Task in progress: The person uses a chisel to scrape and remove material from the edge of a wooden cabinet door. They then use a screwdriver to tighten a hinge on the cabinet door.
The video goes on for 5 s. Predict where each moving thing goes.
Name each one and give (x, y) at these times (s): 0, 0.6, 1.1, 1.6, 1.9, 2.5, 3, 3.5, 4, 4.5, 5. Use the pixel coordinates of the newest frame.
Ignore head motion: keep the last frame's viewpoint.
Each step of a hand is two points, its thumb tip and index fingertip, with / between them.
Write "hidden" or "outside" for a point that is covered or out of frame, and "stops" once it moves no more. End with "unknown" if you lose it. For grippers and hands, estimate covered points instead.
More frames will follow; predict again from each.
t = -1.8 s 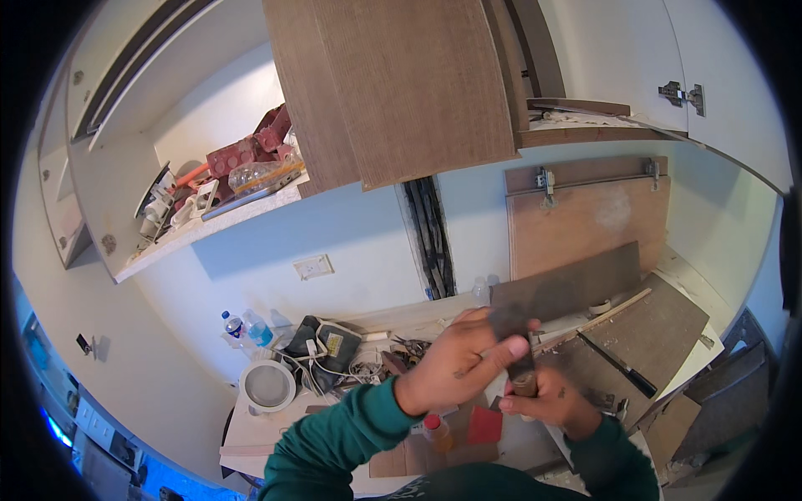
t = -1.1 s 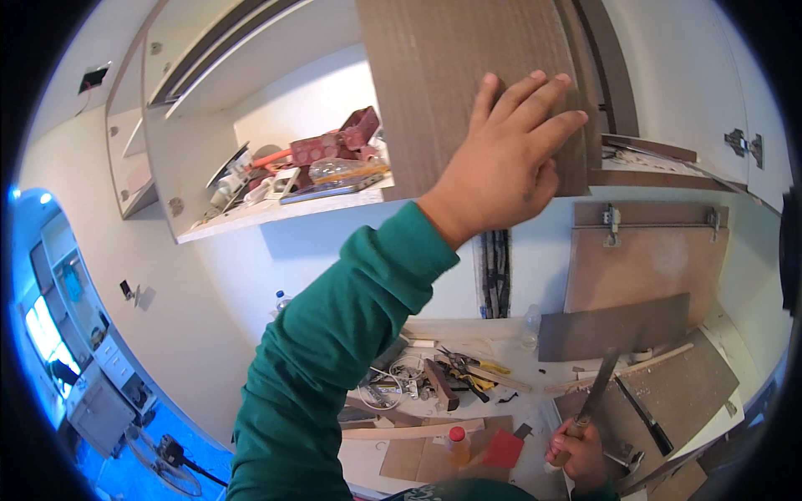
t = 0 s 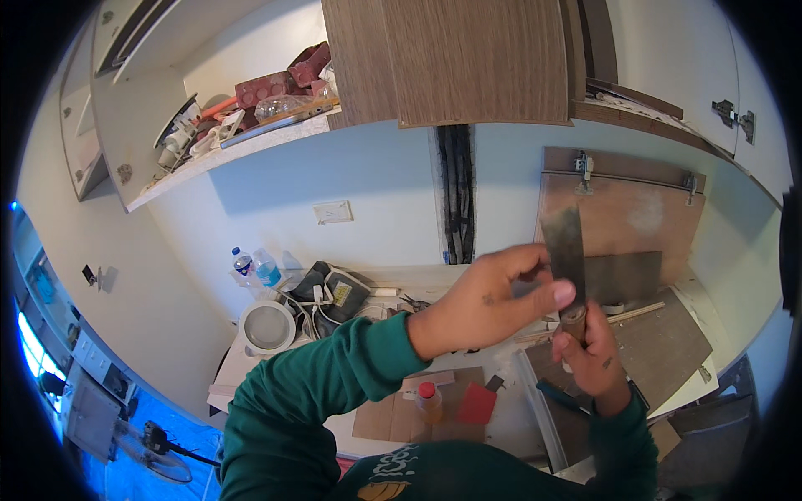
wide chisel with wooden handle: (569, 286) (582, 191) (589, 170) (595, 172) (599, 169) (586, 164) (580, 165) (549, 164) (552, 174) (508, 183) (603, 173)
left hand: (560, 290)/(559, 275) (562, 157)/(570, 198) (557, 142)/(576, 180) (556, 145)/(574, 184) (557, 138)/(569, 185) (546, 134)/(567, 182) (534, 135)/(536, 190) (498, 135)/(529, 162) (494, 145)/(506, 189) (455, 156)/(484, 188) (570, 142)/(583, 187)
right hand: (559, 337)/(562, 309) (625, 248)/(636, 223) (631, 212)/(650, 206) (637, 214)/(659, 212) (638, 211)/(662, 213) (631, 207)/(653, 208) (626, 203)/(648, 205) (602, 202)/(629, 204) (593, 211)/(624, 219) (556, 225)/(587, 215) (646, 217)/(669, 222)

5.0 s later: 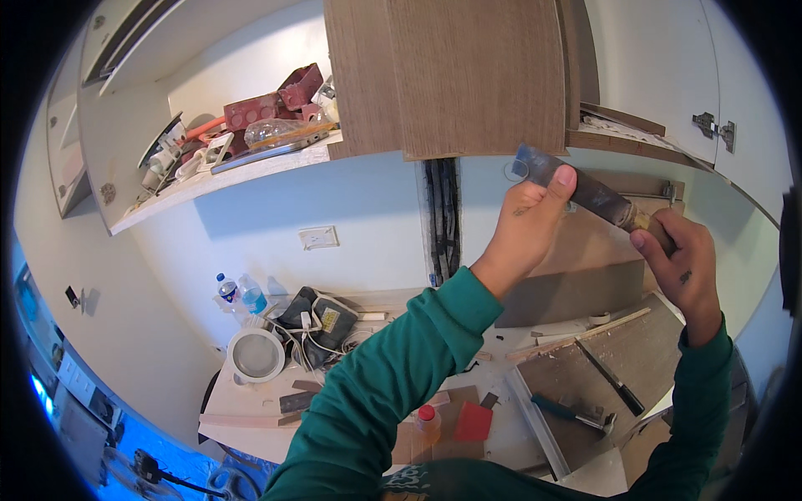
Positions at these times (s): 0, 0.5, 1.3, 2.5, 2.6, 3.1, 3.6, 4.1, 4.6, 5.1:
wide chisel with wooden handle: (597, 198) (608, 202) (598, 197) (565, 196) (568, 197) (531, 190) (533, 196) (539, 208) (543, 205) (540, 201)
left hand: (567, 171)/(577, 212) (568, 175)/(584, 206) (553, 167)/(566, 194) (516, 168)/(528, 210) (517, 169)/(527, 209) (482, 162)/(505, 177) (477, 170)/(495, 175) (492, 183)/(505, 223) (501, 174)/(516, 214) (496, 175)/(503, 216)
right hand: (636, 236)/(658, 239) (641, 236)/(662, 240) (635, 235)/(651, 235) (604, 222)/(631, 229) (605, 222)/(632, 229) (585, 220)/(614, 227) (576, 229)/(605, 237) (583, 246)/(609, 247) (589, 243)/(616, 247) (589, 236)/(612, 239)

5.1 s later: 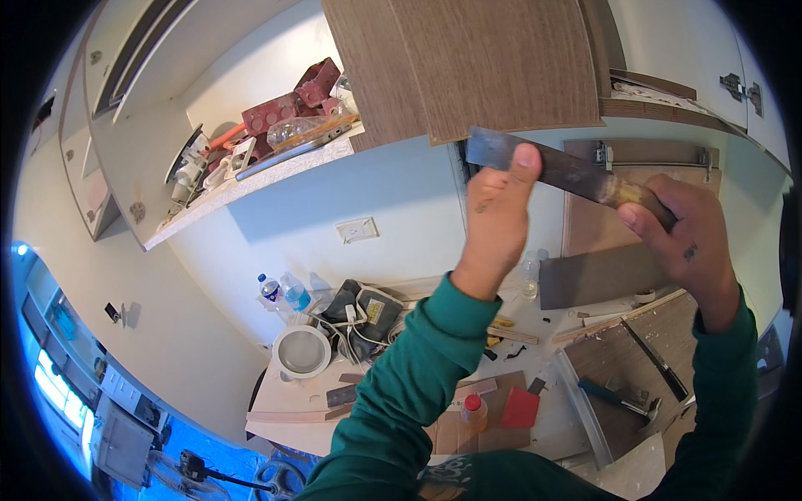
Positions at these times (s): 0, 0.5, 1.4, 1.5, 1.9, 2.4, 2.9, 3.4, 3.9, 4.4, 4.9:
wide chisel with wooden handle: (576, 177) (584, 174) (566, 175) (543, 177) (562, 245) (572, 369) (543, 375) (543, 381) (545, 381) (543, 389) (566, 385)
left hand: (527, 152)/(539, 195) (524, 150)/(544, 183) (507, 149)/(530, 171) (493, 146)/(521, 171) (536, 250)/(520, 272) (440, 150)/(429, 83) (435, 145)/(429, 85) (472, 156)/(474, 60) (552, 132)/(558, 34) (551, 133)/(566, 61) (481, 407)/(479, 403)
right hand: (631, 212)/(654, 214) (630, 209)/(655, 215) (609, 211)/(635, 217) (598, 212)/(626, 218) (615, 276)/(641, 281) (587, 386)/(568, 408) (561, 388)/(532, 418) (560, 397)/(533, 428) (563, 397)/(533, 427) (562, 404)/(532, 437) (583, 402)/(545, 435)

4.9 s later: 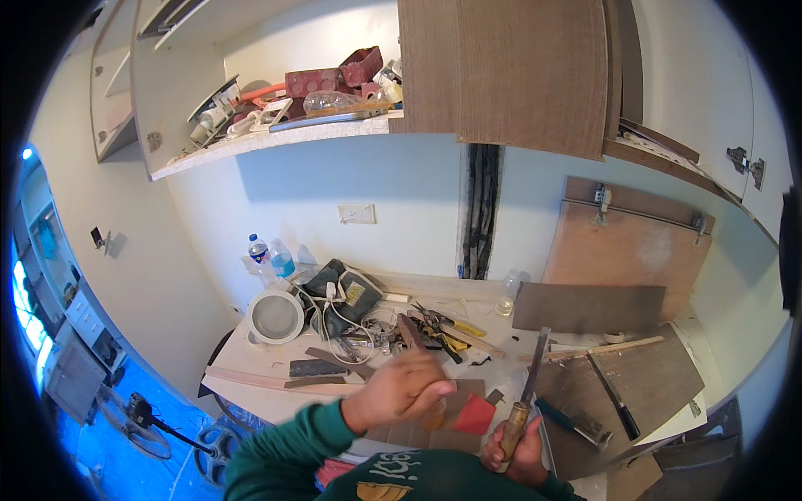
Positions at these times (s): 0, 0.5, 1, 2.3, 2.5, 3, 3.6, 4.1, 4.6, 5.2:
wide chisel with wooden handle: (526, 396) (468, 393) (430, 401) (402, 392) (405, 392) (403, 399) (444, 421) (571, 394) (591, 385) (586, 387)
left hand: (449, 389)/(446, 386) (397, 405)/(399, 399) (370, 402)/(376, 391) (344, 380)/(350, 401) (353, 386)/(354, 405) (221, 345)/(259, 408) (194, 292)/(217, 368) (411, 211)/(435, 175) (474, 150)/(499, 69) (488, 149)/(495, 60)
right hand: (539, 416)/(499, 439) (479, 429)/(447, 428) (426, 436)/(412, 433) (402, 425)/(388, 426) (403, 425)/(389, 426) (396, 429)/(385, 429) (426, 443)/(423, 446) (568, 427)/(579, 420) (595, 410)/(603, 398) (593, 413)/(603, 398)

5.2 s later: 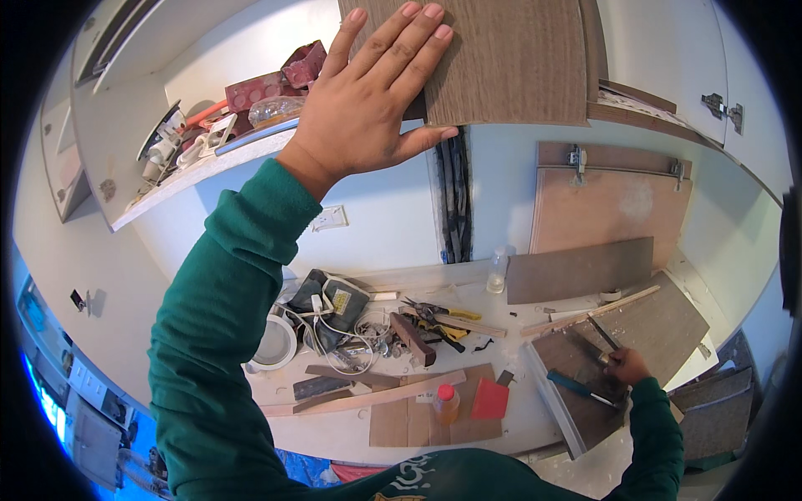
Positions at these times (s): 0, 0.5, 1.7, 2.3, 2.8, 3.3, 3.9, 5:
claw hammer with teal grip: (584, 391) (584, 391) (584, 391) (584, 391) (584, 393) (592, 408) (627, 331) (520, 181)
right hand: (606, 374)/(612, 358) (597, 356)/(607, 347) (494, 125)/(478, 47) (610, 311)/(610, 312) (600, 394)/(598, 399) (605, 396)/(602, 403) (620, 326)/(640, 290) (486, 185)/(514, 189)

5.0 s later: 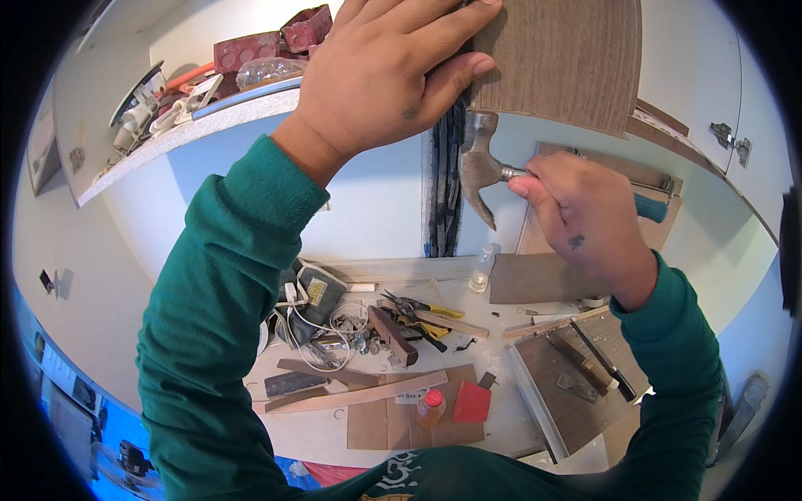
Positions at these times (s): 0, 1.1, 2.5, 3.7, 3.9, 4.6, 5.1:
claw hammer with teal grip: (551, 184) (567, 180) (561, 188) (565, 187) (567, 182) (581, 185) (591, 186)
right hand: (518, 184)/(544, 192) (529, 192)/(555, 198) (526, 188)/(553, 197) (592, 218)/(639, 211) (594, 213)/(640, 205) (605, 214)/(651, 210) (613, 214)/(657, 210)

